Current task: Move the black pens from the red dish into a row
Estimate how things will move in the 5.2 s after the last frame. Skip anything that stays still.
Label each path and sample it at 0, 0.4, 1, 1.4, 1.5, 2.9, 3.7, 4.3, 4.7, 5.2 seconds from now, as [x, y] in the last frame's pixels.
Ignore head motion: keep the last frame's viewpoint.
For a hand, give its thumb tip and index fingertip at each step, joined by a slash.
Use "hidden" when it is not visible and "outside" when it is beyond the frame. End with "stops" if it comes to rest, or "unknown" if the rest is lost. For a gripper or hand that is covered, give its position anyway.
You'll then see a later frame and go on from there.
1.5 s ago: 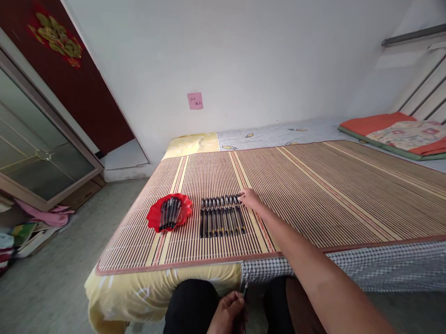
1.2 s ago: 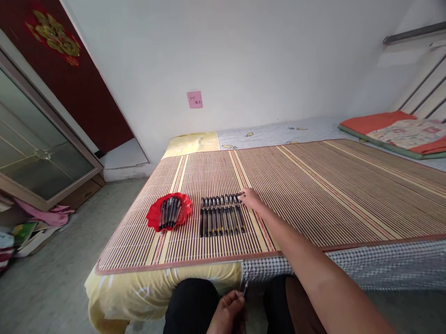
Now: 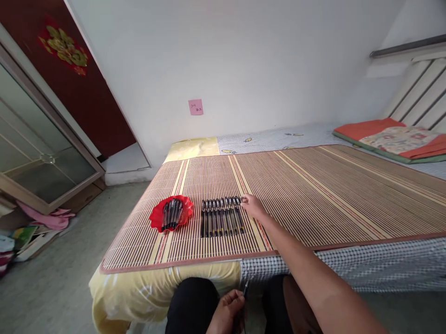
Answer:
black pen: [245, 291] [245, 292] [245, 291] [245, 290] [244, 290] [238, 298] [237, 311] [237, 304] [236, 313] [236, 312]
right hand: [242, 204]/[238, 198] [240, 203]/[236, 199] [240, 203]/[236, 200] [241, 203]/[237, 197] [244, 204]/[241, 198] [237, 275]/[239, 283] [238, 275]/[238, 282] [239, 276]/[236, 283] [238, 278]/[238, 283] [240, 275]/[238, 275]

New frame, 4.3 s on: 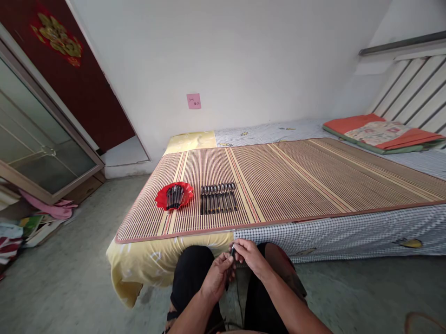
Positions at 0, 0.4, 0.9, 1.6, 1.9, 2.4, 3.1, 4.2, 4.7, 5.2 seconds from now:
black pen: [231, 263] [230, 269] [230, 269] [229, 273] [228, 268] [229, 269] [227, 268] [235, 264] [248, 224] [242, 203]
thin pen refill: hidden hidden [235, 250] [245, 253] [241, 254] [239, 255] [237, 256] [238, 262] hidden hidden
left hand: [234, 255]/[233, 262] [232, 254]/[235, 263] [233, 254]/[236, 264] [233, 254]/[234, 263] [238, 260]/[237, 264] [238, 259]/[238, 267] [237, 259]/[235, 263] [243, 262]/[244, 270] [254, 293]/[249, 285] [250, 285]/[249, 283]
right hand: [232, 243]/[230, 250] [231, 244]/[232, 250] [234, 241]/[232, 244] [252, 233]/[250, 235] [244, 237]/[242, 240] [243, 238]/[239, 239] [238, 241]/[237, 245] [233, 246]/[237, 252] [246, 207]/[249, 212] [236, 193]/[239, 195]

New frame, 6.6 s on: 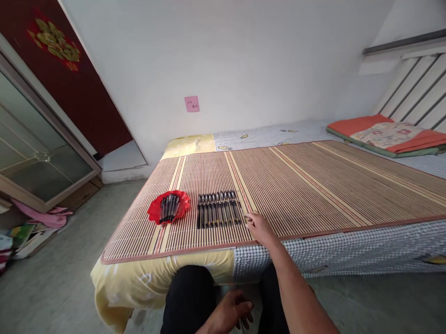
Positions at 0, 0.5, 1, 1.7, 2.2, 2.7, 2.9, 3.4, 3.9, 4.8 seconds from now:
right hand: [248, 224]/[242, 216] [245, 223]/[241, 216] [249, 224]/[239, 216] [248, 225]/[239, 217] [244, 224]/[239, 216] [241, 223]/[239, 217] [242, 224]/[240, 216] [245, 223]/[241, 216] [244, 222]/[240, 218] [232, 225]/[229, 215]

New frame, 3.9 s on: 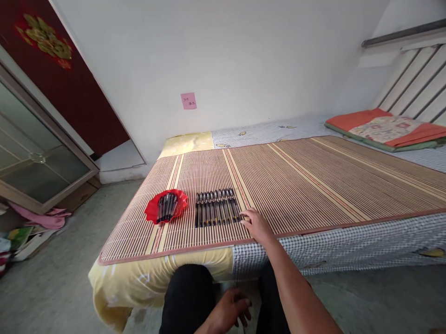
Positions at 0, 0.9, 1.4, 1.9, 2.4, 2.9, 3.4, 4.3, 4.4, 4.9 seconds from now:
black pen: hidden hidden hidden hidden hidden hidden hidden hidden [166, 200] [218, 271]
black pen cap: hidden hidden hidden hidden hidden hidden hidden hidden [168, 193] [219, 248]
left hand: [252, 302]/[249, 306] [252, 301]/[248, 306] [254, 299]/[247, 311] [241, 278]/[238, 295] [238, 276]/[232, 291] [232, 279]/[227, 287] [178, 233]/[177, 233] unknown
right hand: [242, 220]/[239, 216] [230, 224]/[227, 213] [254, 207]/[250, 213] [245, 319]/[237, 314] [241, 318]/[230, 310] [234, 310]/[227, 309] [232, 308]/[232, 307] [231, 307]/[230, 301] [231, 307]/[230, 302] [228, 261]/[226, 269]

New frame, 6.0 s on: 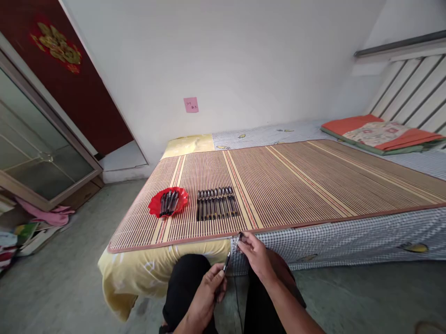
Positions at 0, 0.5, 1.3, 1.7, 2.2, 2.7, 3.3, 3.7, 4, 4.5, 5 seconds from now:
black pen: [224, 272] [229, 269] [232, 269] [232, 270] [234, 270] [234, 269] [234, 270] [229, 267] [224, 267] [225, 272] [226, 278]
black pen cap: [240, 238] [242, 195] [241, 192] [237, 190] stops
right hand: [238, 239]/[237, 234] [244, 194]/[242, 196] [242, 199]/[239, 190] [239, 197]/[237, 190] [237, 195]/[236, 190] [238, 192]/[233, 189] [237, 193]/[232, 189] [242, 192]/[238, 187] [236, 227]/[232, 227] [224, 251]/[227, 256] [226, 253]/[227, 257]

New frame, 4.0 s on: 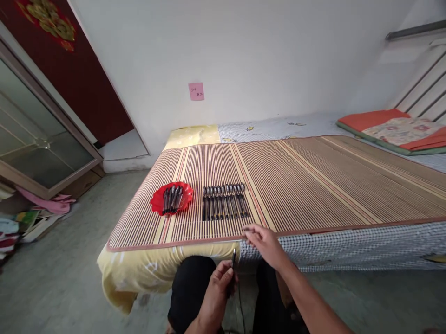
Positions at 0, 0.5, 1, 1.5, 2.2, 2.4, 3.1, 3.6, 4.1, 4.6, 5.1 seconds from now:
black pen: [232, 272] [232, 276] [234, 284] [234, 284] [234, 284] [234, 281] [235, 282] [235, 292] [234, 288] stops
thin pen refill: hidden hidden hidden hidden hidden hidden hidden [245, 259] [253, 267] [248, 271] [245, 273]
left hand: [234, 267]/[236, 267] [236, 274]/[230, 271] [236, 269]/[238, 278] [236, 269]/[239, 276] [235, 268]/[239, 277] [239, 274]/[234, 276] [238, 271]/[240, 279] [241, 275]/[239, 284] [245, 282]/[240, 284] [248, 289]/[242, 286] [246, 286]/[246, 292]
right hand: [246, 230]/[241, 228] [233, 255]/[235, 259] [235, 257]/[235, 261] [236, 256]/[234, 261] [235, 257]/[234, 262] [234, 258]/[234, 262] [237, 254]/[234, 258] [249, 240]/[247, 240] [260, 244]/[258, 244] [250, 251]/[249, 252] [247, 254]/[242, 258]

